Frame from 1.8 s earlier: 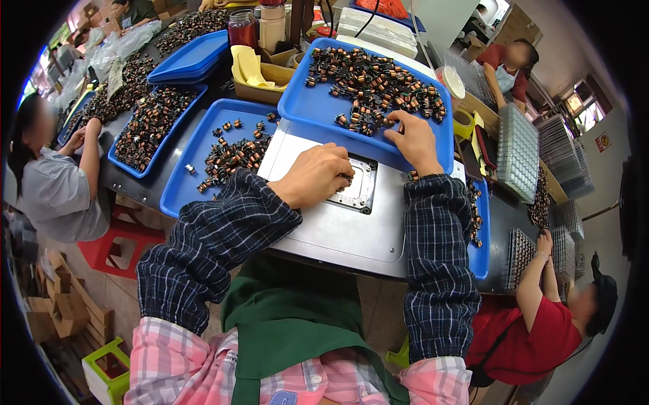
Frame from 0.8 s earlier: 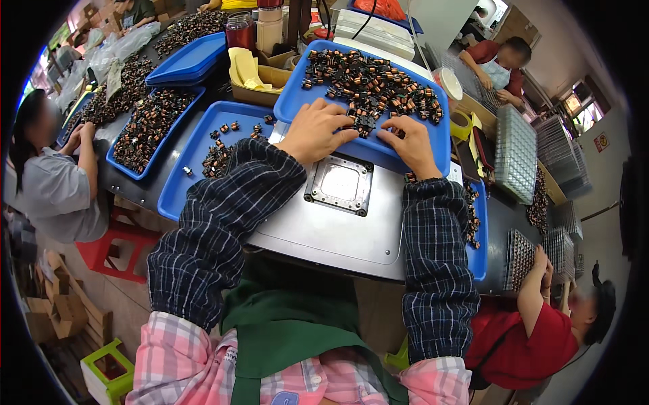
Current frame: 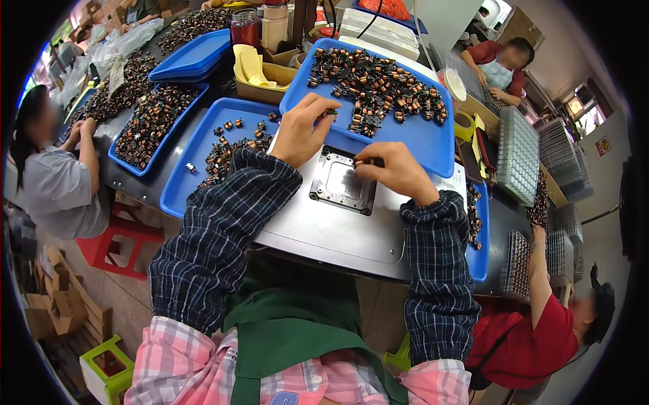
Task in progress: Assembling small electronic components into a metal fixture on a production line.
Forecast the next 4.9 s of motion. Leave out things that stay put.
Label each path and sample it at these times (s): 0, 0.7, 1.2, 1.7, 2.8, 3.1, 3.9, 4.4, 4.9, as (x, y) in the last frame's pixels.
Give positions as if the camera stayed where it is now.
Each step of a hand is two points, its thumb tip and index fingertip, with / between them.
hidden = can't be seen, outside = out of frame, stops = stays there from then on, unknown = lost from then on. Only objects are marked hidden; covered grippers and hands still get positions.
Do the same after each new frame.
small copper coil inductor: (358, 162) (349, 177) (347, 176) (346, 174) (424, 166) (419, 176) (435, 191) (483, 191) hidden
small copper coil inductor: (331, 112) (336, 136) (339, 146) (340, 152) (346, 178) (347, 180) (348, 183) (351, 184) (331, 162)
small copper coil inductor: (415, 178) (415, 178) (415, 178) (415, 178) (415, 178) (417, 181) (423, 189) hidden hidden
left hand: (332, 120)/(337, 108) (338, 142)/(342, 125) (336, 150)/(341, 139) (336, 153)/(341, 142) (347, 179)/(350, 173) (347, 181)/(351, 175) (349, 179)/(348, 178) (349, 182)/(349, 180) (326, 164)/(330, 158)
right hand: (361, 166)/(360, 156) (353, 180)/(353, 171) (348, 178)/(347, 172) (347, 178)/(346, 170) (409, 172)/(412, 162) (407, 182)/(413, 167) (424, 196)/(428, 184) (477, 189)/(483, 186) (413, 130)/(427, 107)

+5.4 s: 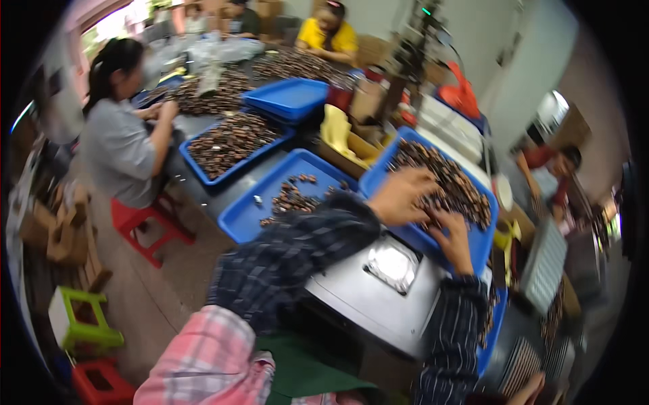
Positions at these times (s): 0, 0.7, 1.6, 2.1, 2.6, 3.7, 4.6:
small copper coil inductor: hidden (456, 224) (395, 263) (398, 257) hidden hidden hidden
small copper coil inductor: hidden hidden hidden hidden (465, 233) (433, 243) (398, 261)
left hand: (419, 213)/(431, 185) (410, 202)/(410, 195) (396, 200)/(399, 187) (402, 198)/(402, 191) (407, 210)/(405, 201) (400, 271)/(398, 270) (307, 216)/(308, 210)
right hand: (432, 231)/(433, 206) (461, 227)/(462, 220) (402, 265)/(399, 255) (405, 258)/(403, 249) (456, 233)/(470, 228) (437, 243)/(435, 236) (397, 264)/(398, 257)

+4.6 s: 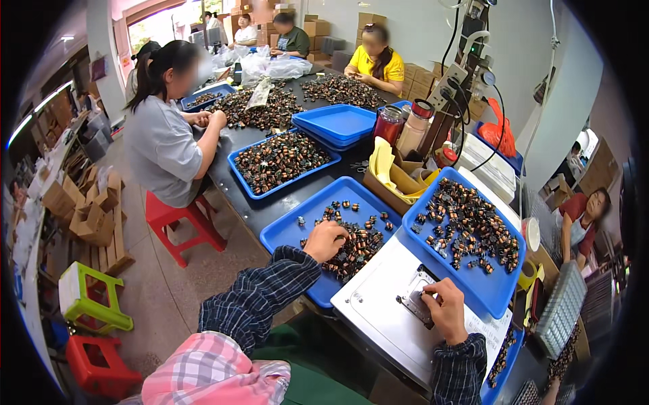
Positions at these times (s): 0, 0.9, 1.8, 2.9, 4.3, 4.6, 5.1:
handful of copper coil inductors: hidden hidden hidden (489, 284) (424, 291) (486, 280) (479, 281)
small copper coil inductor: hidden hidden hidden hidden (423, 244) (423, 256) (422, 277)
left hand: (347, 239)/(349, 234) (440, 247)/(439, 241) (437, 253)/(441, 242) (428, 249)/(441, 244) (432, 250)/(437, 239) (425, 265)/(436, 256) (422, 283)/(426, 279)
right hand: (425, 298)/(427, 291) (421, 296)/(424, 286) (489, 267)/(494, 267) (498, 263)/(490, 257) (426, 291)/(427, 285) (493, 260)/(486, 257) (473, 263)/(473, 261)

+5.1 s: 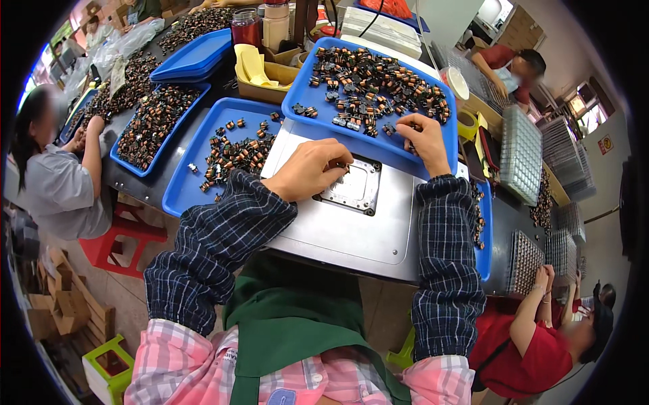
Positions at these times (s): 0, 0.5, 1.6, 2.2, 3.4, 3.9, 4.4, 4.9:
handful of copper coil inductors: (413, 145) (402, 128) hidden hidden hidden (369, 141) hidden hidden
small copper coil inductor: (340, 165) (350, 183) hidden hidden hidden hidden hidden hidden
left hand: (344, 171)/(346, 165) (350, 181)/(356, 177) outside outside outside outside outside outside
right hand: (397, 128)/(396, 125) (385, 130)/(391, 126) (380, 142)/(380, 135) (377, 142)/(374, 135) (369, 128)/(368, 116) (373, 142)/(372, 134) (371, 143)/(370, 136) (369, 152)/(367, 143)

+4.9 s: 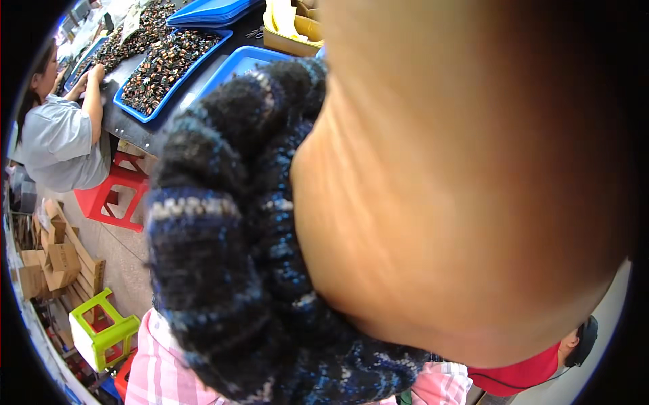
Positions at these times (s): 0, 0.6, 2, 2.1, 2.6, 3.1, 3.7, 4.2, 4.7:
small copper coil inductor: hidden hidden hidden (387, 81) (374, 144) (379, 149) (267, 92) hidden hidden
small copper coil inductor: hidden hidden (434, 103) (441, 110) (429, 106) (411, 121) (381, 142) (375, 145) hidden
small copper coil inductor: hidden hidden hidden hidden (338, 63) (338, 63) (338, 63) (348, 67) (357, 71)
left hand: (470, 30)/(523, 15) (527, 60)/(556, 47) (373, 70)/(379, 58) (378, 83)/(387, 70) (370, 148)/(379, 140) (372, 152)/(383, 147) (276, 94)/(278, 80) (347, 79)/(344, 66) (352, 64)/(360, 60)
right hand: (378, 157)/(377, 145) (384, 152)/(384, 137) (438, 111)/(442, 96) (442, 111)/(444, 102) (435, 110)/(433, 95) (418, 122)/(412, 108) (385, 149)/(382, 136) (379, 149)/(375, 138) (465, 122)/(466, 113)

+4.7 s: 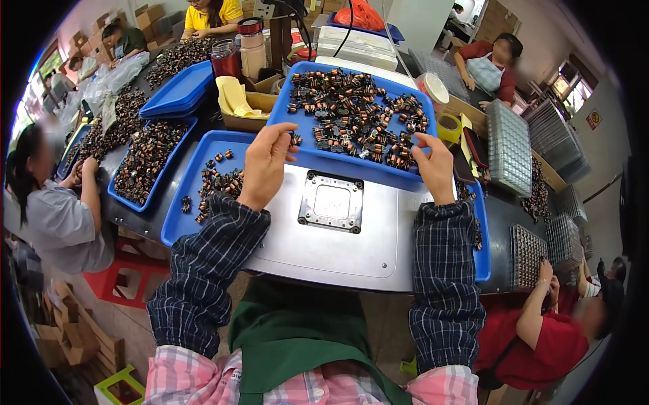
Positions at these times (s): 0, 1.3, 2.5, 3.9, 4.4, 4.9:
small copper coil inductor: (295, 140) (333, 203) hidden hidden hidden hidden
small copper coil inductor: (415, 143) (347, 181) hidden hidden hidden hidden
small copper coil inductor: (291, 139) (291, 139) (285, 132) (219, 189) hidden hidden
handful of copper coil inductors: hidden hidden (416, 158) (334, 198) hidden hidden
left hand: (288, 135)/(296, 128) (330, 204)/(342, 197) (292, 139)/(291, 131) (219, 194)/(220, 184) (174, 258)/(166, 249) unknown
right hand: (413, 145)/(412, 136) (351, 183)/(348, 175) (411, 139)/(406, 138) (335, 196)/(340, 190) (382, 173)/(385, 170) (482, 188)/(486, 177)

